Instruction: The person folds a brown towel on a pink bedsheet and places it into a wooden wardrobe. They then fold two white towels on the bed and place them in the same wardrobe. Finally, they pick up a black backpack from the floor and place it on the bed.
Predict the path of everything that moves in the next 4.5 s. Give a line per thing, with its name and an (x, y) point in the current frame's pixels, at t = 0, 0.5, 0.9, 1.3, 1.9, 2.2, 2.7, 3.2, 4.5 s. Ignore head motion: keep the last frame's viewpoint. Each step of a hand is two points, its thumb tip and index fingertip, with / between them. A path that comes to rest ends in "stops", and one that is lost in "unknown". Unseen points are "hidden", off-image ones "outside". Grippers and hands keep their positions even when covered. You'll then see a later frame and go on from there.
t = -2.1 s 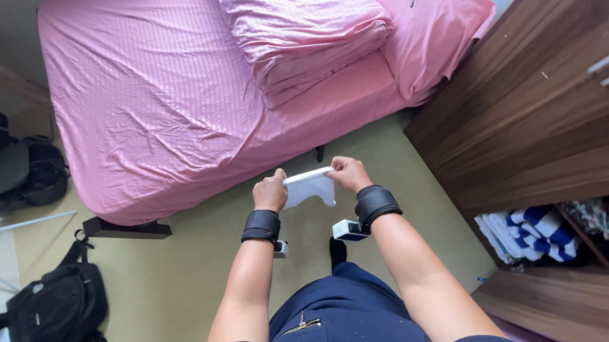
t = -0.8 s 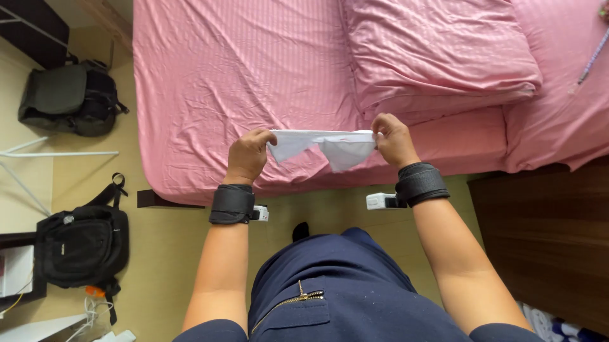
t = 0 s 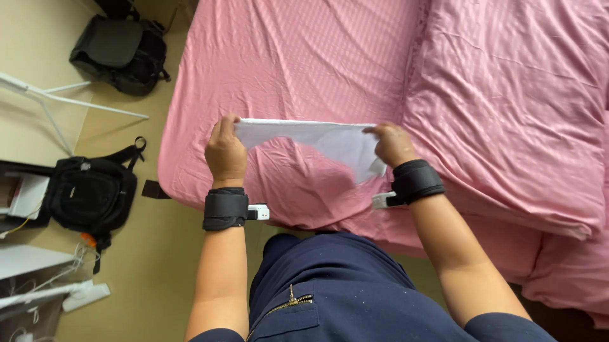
small white towel: (312, 138) (306, 92) (306, 100) (305, 168) (306, 158) (306, 158) (303, 164) (305, 162) (306, 145)
left hand: (231, 127)/(237, 117) (208, 80)/(208, 75) (223, 116)/(228, 112) (228, 179)/(232, 177) (243, 136)/(246, 134) (245, 134)/(246, 128) (247, 156)/(236, 156) (245, 155)/(250, 151) (270, 149)/(276, 133)
right hand: (384, 140)/(364, 131) (414, 75)/(412, 73) (395, 141)/(391, 134) (372, 209)/(371, 205) (373, 164)/(373, 168) (372, 161)/(376, 163) (358, 185)/(370, 187) (363, 187)/(362, 176) (367, 145)/(372, 146)

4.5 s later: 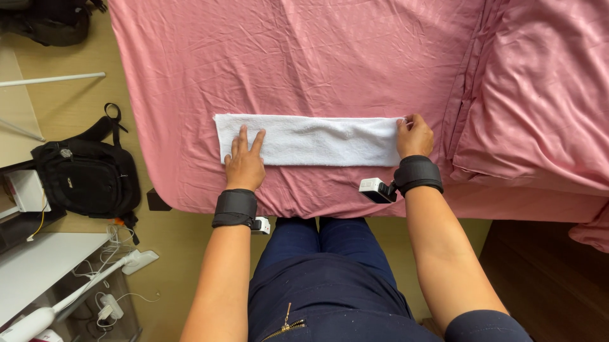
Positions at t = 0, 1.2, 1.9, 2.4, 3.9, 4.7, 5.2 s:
small white towel: (310, 141) (264, 150) (257, 151) (253, 151) (237, 160) (277, 168) (264, 128)
left hand: (260, 159)/(263, 131) (278, 162)/(275, 157) (274, 167)/(258, 161) (247, 164)/(241, 142) (228, 179)/(225, 187) (257, 172)/(249, 171) (246, 160)/(222, 138)
right hand: (399, 122)/(406, 122) (287, 191)/(276, 177) (303, 174)/(296, 165) (306, 175)/(300, 159) (271, 153)/(274, 132) (275, 150)/(285, 133) (291, 138)/(285, 119)

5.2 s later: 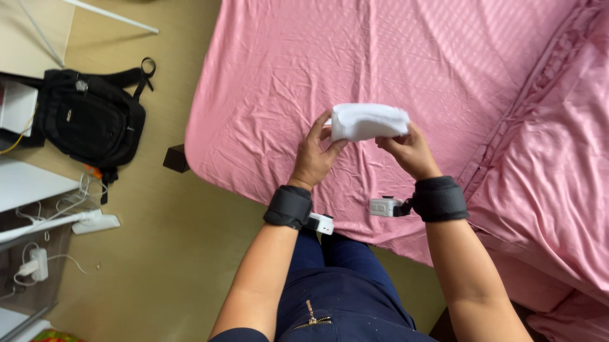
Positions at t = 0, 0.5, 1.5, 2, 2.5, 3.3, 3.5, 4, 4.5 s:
small white towel: (368, 121) (345, 150) (344, 160) (339, 159) (340, 160) (355, 194) (372, 209) (436, 244) (450, 243)
left hand: (345, 140)/(333, 114) (327, 181)/(323, 173) (332, 178)/(328, 168) (324, 152)/(315, 146) (326, 150)/(316, 146) (341, 197)/(342, 178) (363, 210)/(364, 193) (434, 224)/(438, 224) (444, 230)/(454, 232)
right hand: (381, 138)/(382, 122) (356, 182)/(356, 175) (357, 188)/(355, 173) (352, 164)/(356, 155) (353, 165)/(358, 163) (365, 203)/(374, 183) (369, 227)/(369, 210) (425, 249)/(433, 247) (428, 255)/(432, 244)

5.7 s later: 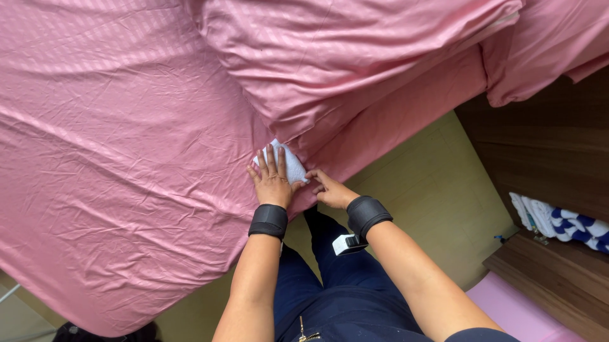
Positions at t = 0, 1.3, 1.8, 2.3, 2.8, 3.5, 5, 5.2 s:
small white towel: (284, 163) (243, 142) stops
left hand: (305, 183)/(279, 146) (338, 285)/(338, 260) (440, 331)/(440, 307) outside outside outside outside outside
right hand: (318, 197)/(307, 176) (361, 293)/(377, 269) (447, 326)/(465, 306) outside outside outside outside outside

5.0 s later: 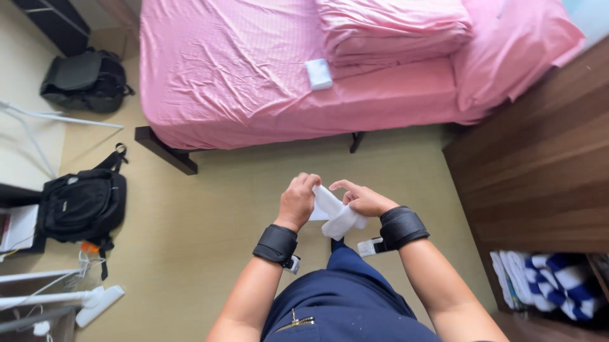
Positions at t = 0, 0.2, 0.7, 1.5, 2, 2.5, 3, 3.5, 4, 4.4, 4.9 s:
small white towel: (335, 213) (323, 178) (322, 105) (280, 65) (267, 36) outside (256, 41) (267, 73) (264, 64) (269, 68) (269, 70)
left hand: (311, 187)/(316, 181) (303, 158)/(307, 150) (279, 95)/(283, 82) (243, 28)/(240, 22) outside outside (209, 38)/(211, 36) (206, 71)/(208, 69) (206, 47)/(208, 49) (210, 45)/(211, 54) (214, 53)/(209, 59)
right hand: (349, 209)/(331, 189) (344, 182)/(335, 164) (346, 99)/(347, 92) (295, 73)/(295, 68) (311, 30)/(312, 26) outside (298, 42)/(295, 40) (322, 70)/(318, 72) (315, 46)/(316, 51) (317, 42)/(318, 48) (310, 52)/(322, 52)

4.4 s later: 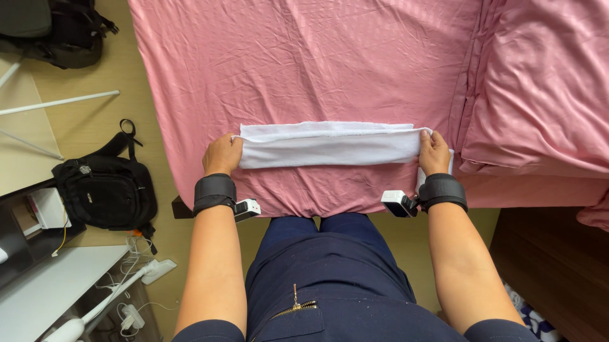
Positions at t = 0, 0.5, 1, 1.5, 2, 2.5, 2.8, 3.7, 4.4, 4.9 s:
small white towel: (329, 145) (328, 138) (325, 140) (321, 141) (287, 141) (255, 150) (243, 155) (242, 151) (249, 147) (267, 127)
left hand: (237, 137)/(237, 138) (243, 140)/(233, 143) (246, 155)/(237, 156) (238, 159)/(241, 150) (332, 170)/(320, 144) (289, 174)/(287, 160) (253, 174)/(249, 159) (228, 165)/(213, 156) (294, 170)/(284, 159) (279, 147)/(276, 139)
right hand: (423, 131)/(420, 133) (405, 139)/(422, 133) (397, 160)/(419, 141) (396, 162)/(402, 153) (336, 167)/(335, 151) (308, 164)/(293, 129) (280, 163)/(260, 137) (233, 136)/(227, 121) (300, 142)/(282, 142) (308, 131)/(304, 119)

